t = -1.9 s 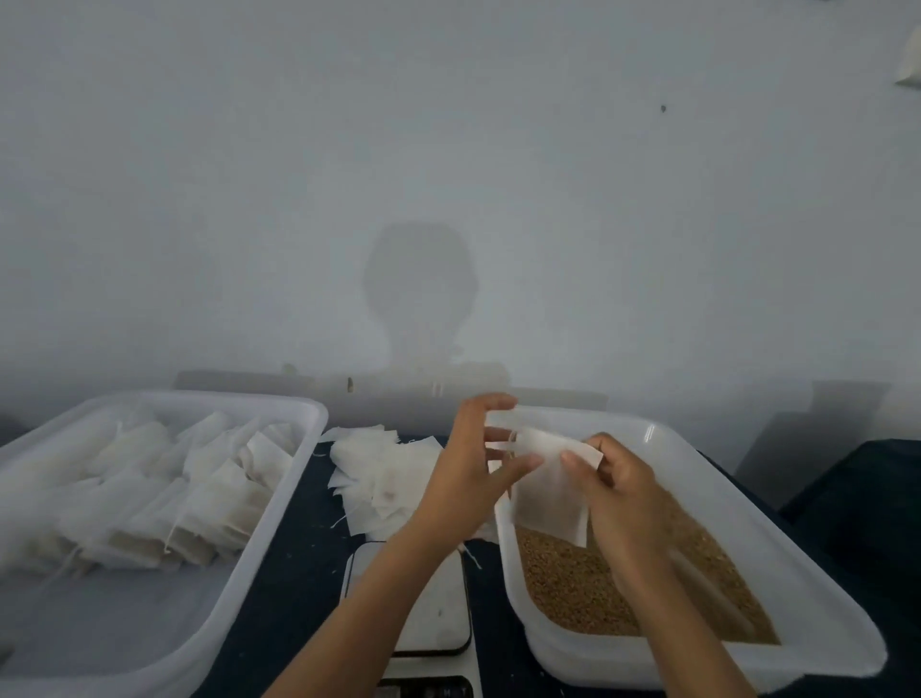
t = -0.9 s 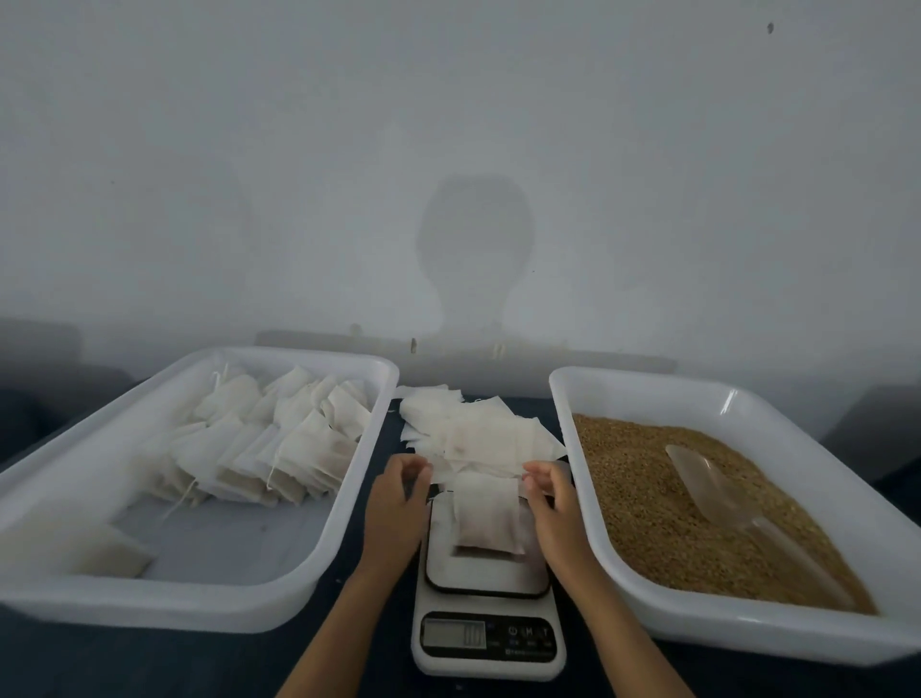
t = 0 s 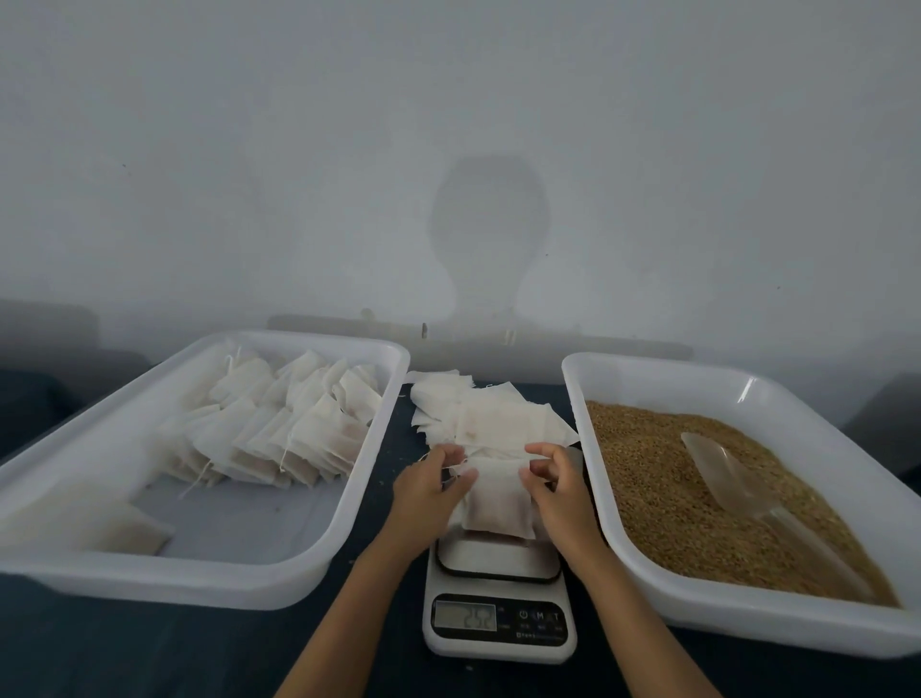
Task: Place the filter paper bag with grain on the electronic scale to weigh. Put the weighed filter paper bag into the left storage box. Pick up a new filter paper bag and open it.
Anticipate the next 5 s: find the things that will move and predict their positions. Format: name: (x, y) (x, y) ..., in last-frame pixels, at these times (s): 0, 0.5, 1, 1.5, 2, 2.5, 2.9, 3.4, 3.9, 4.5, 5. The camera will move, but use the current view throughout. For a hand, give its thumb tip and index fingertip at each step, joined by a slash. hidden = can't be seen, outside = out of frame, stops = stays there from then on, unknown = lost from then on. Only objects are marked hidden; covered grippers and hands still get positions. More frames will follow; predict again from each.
white filter paper bag: (498, 498) (498, 537) (379, 428) (179, 493) (139, 522) (148, 534) (148, 534) (148, 534) (148, 534) (148, 534) hidden
white filter paper bag: hidden hidden hidden hidden hidden hidden hidden hidden (491, 422) (587, 350) (654, 436)
left hand: (472, 469)/(466, 452) (498, 492)/(497, 487) (348, 375)/(343, 382) (133, 449)/(139, 451) (70, 469)/(81, 440) (305, 403)/(317, 384) (325, 391)/(337, 385) (393, 379)/(396, 376) (458, 414)/(455, 410) (580, 376)/(566, 359) (647, 411)/(643, 416)
right hand: (521, 471)/(523, 449) (510, 504)/(510, 473) (382, 383)/(371, 357) (188, 444)/(176, 430) (259, 406)/(242, 402) (451, 428)/(479, 410) (457, 433)/(479, 419) (460, 436)/(473, 418) (510, 426)/(520, 419) (614, 360)/(617, 356) (687, 440)/(700, 428)

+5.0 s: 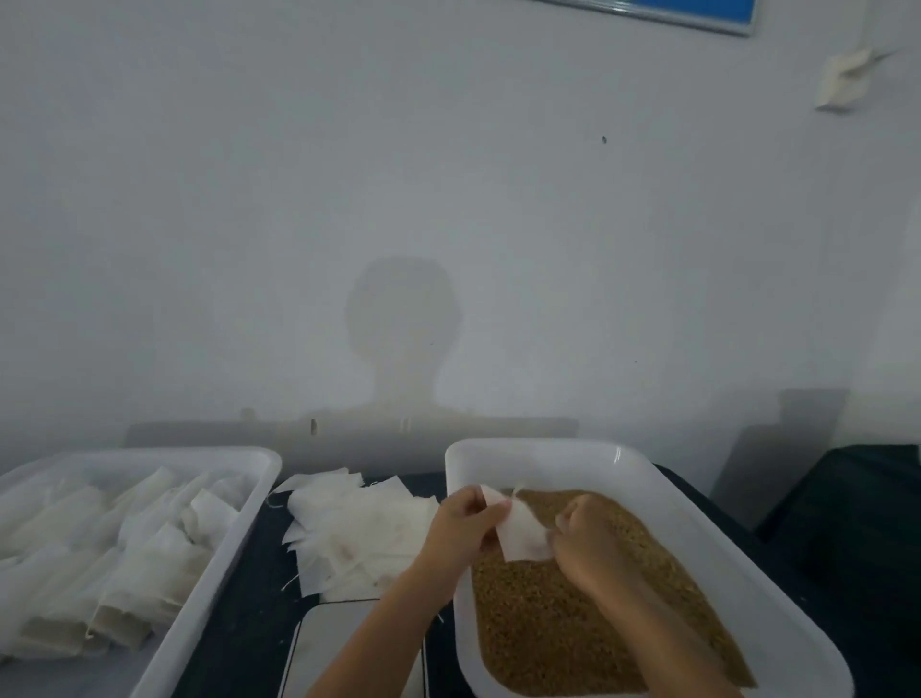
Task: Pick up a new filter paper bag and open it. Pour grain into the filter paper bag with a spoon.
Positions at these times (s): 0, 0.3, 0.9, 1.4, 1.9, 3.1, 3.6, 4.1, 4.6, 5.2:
white filter paper bag: (518, 527) (529, 518) (554, 500) (550, 518) (545, 516) (545, 518) (557, 531) (544, 533) (539, 547) (542, 544)
clear plastic scoop: (589, 560) (589, 560) (589, 560) (589, 560) (589, 560) (589, 560) (589, 560) (607, 561) (613, 572) (652, 603)
left hand: (506, 503)/(502, 509) (513, 491)/(527, 483) (571, 498)/(565, 507) (545, 489)/(557, 530) (537, 499)/(551, 514) (539, 503)/(524, 521) (544, 508)/(550, 516) (530, 495)/(531, 505) (521, 490)/(523, 491) (506, 509)/(513, 495)
right hand: (551, 526)/(564, 511) (543, 473)/(529, 498) (555, 479)/(535, 490) (537, 522)/(533, 527) (533, 507)/(539, 526) (547, 512)/(539, 525) (554, 516)/(551, 534) (595, 578)/(619, 551) (637, 569)/(632, 566) (678, 585)/(666, 575)

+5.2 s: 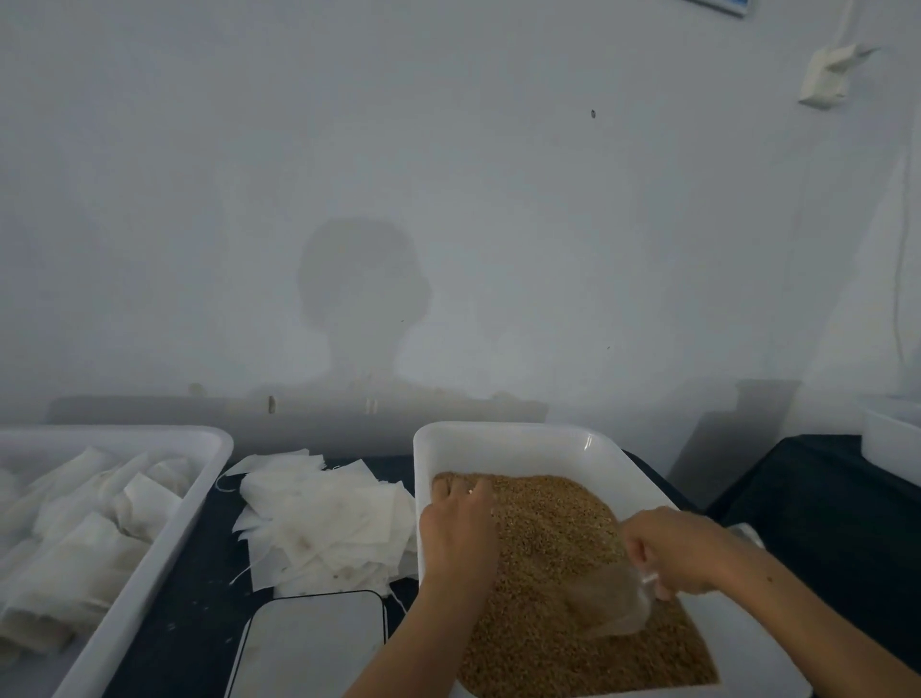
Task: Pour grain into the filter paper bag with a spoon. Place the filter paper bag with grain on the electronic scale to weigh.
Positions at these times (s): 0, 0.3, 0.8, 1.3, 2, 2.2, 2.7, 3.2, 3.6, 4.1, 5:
white filter paper bag: (514, 536) (515, 535) (517, 533) (519, 525) (507, 545) (500, 538) (487, 506) (412, 495) (305, 604) (323, 615) (324, 618)
clear plastic scoop: (623, 596) (586, 603) (616, 528) (602, 510) (601, 512) (600, 522) (573, 560) (561, 559) stops
left hand: (478, 500)/(485, 484) (489, 493)/(490, 492) (508, 527)/(533, 515) (524, 523)/(523, 520) (513, 508)/(512, 509) (491, 493)/(494, 497) (459, 467)/(461, 480) (386, 444)/(386, 449) (295, 576)/(273, 589) (257, 576)/(254, 573) (252, 587)/(257, 580)
right hand: (649, 578)/(639, 568) (611, 591)/(606, 579) (664, 545)/(658, 528) (650, 505)/(643, 493) (647, 510)/(643, 499) (647, 540)/(642, 532) (602, 577)/(599, 548) (414, 477)/(404, 493) (322, 565)/(318, 597) (357, 572)/(351, 569) (366, 571)/(359, 582)

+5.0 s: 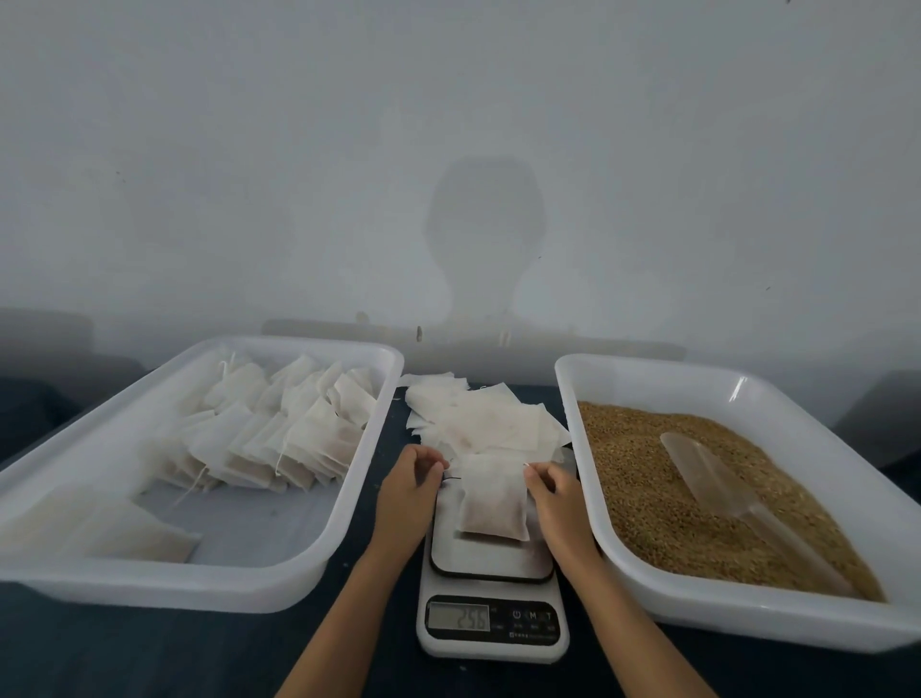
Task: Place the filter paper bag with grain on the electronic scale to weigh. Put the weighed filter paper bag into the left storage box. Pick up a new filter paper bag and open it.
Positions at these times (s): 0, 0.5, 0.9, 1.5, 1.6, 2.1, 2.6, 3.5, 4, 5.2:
white filter paper bag: (492, 498) (500, 511) (495, 545) (228, 478) (203, 505) (163, 515) (153, 521) (153, 521) (153, 521) hidden
white filter paper bag: hidden hidden hidden hidden hidden hidden hidden (476, 388) (586, 371) (666, 449)
left hand: (438, 464)/(441, 460) (501, 490)/(489, 473) (498, 513)/(485, 511) (231, 437)/(204, 453) (196, 463)/(178, 477) (128, 492)/(139, 452) (348, 399)/(347, 393) (475, 402)/(470, 393) (586, 363)/(598, 373) (656, 435)/(663, 445)
right hand: (526, 467)/(520, 475) (524, 484)/(527, 498) (518, 512)/(517, 522) (265, 427)/(278, 445) (241, 449)/(245, 462) (182, 497)/(187, 473) (458, 418)/(453, 410) (491, 388)/(487, 399) (588, 353)/(596, 381) (654, 429)/(665, 450)

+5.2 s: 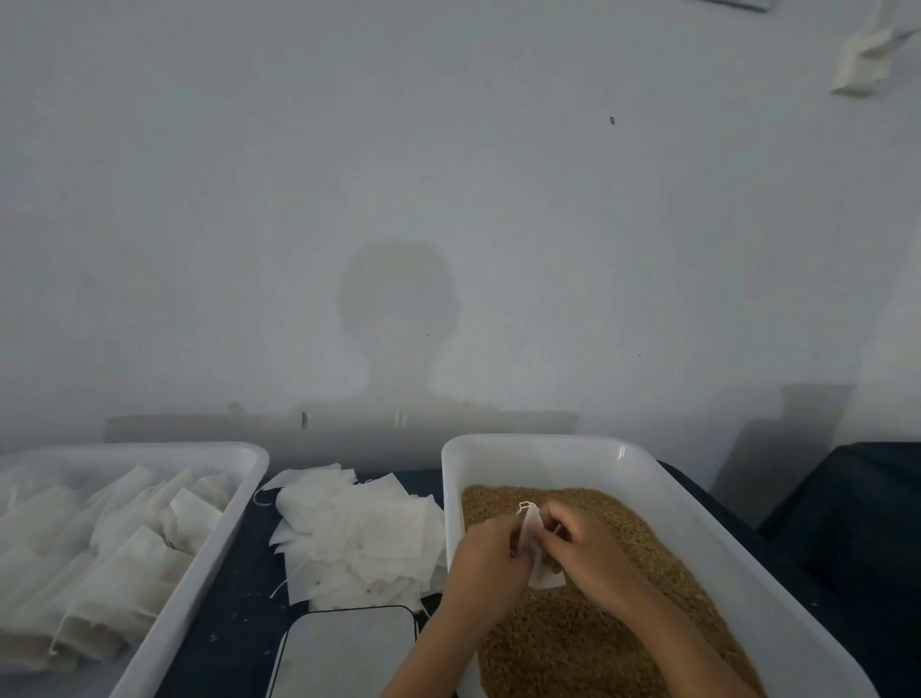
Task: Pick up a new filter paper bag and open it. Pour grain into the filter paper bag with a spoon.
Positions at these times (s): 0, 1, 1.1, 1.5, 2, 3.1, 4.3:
white filter paper bag: (540, 547) (542, 595) (543, 600) (534, 601) (487, 494) (538, 536) (501, 520)
clear plastic scoop: hidden (607, 578) (606, 577) (604, 545) (621, 592) (614, 499) (595, 587)
left hand: (529, 533)/(536, 543) (544, 527)/(543, 539) (542, 527)/(541, 533) (532, 526)/(534, 527) (488, 533)/(505, 492) (548, 530)/(541, 524) (494, 488)/(488, 500)
right hand: (527, 524)/(539, 549) (640, 597)/(651, 546) (647, 586)/(632, 572) (650, 545)/(634, 522) (660, 560)/(644, 571) (671, 468)/(643, 470) (636, 593)/(618, 584)

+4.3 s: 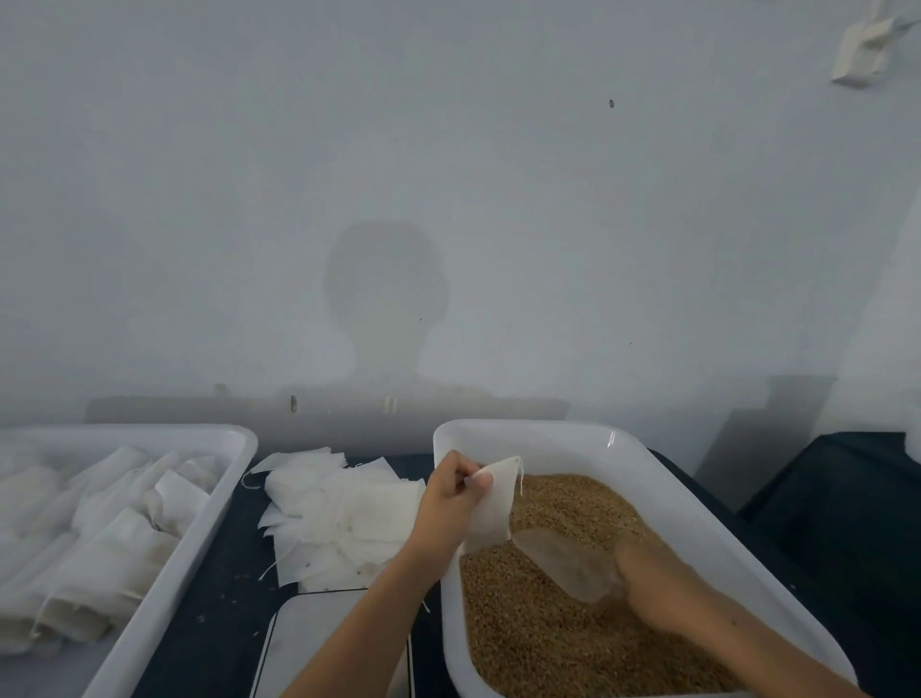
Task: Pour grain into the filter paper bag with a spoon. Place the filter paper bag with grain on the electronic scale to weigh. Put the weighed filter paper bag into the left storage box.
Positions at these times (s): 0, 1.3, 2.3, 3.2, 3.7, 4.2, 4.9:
white filter paper bag: (492, 504) (323, 598) (336, 616) (343, 631) (281, 689) outside outside
left hand: (486, 473)/(479, 485) (308, 565)/(270, 605) (278, 580)/(272, 570) (332, 597)/(313, 580) (290, 643)/(274, 621) outside outside
right hand: (623, 575)/(606, 566) (363, 520)/(359, 524) (393, 569)/(390, 556) (373, 594)/(372, 569) (321, 631)/(314, 604) outside (35, 536)/(12, 539)

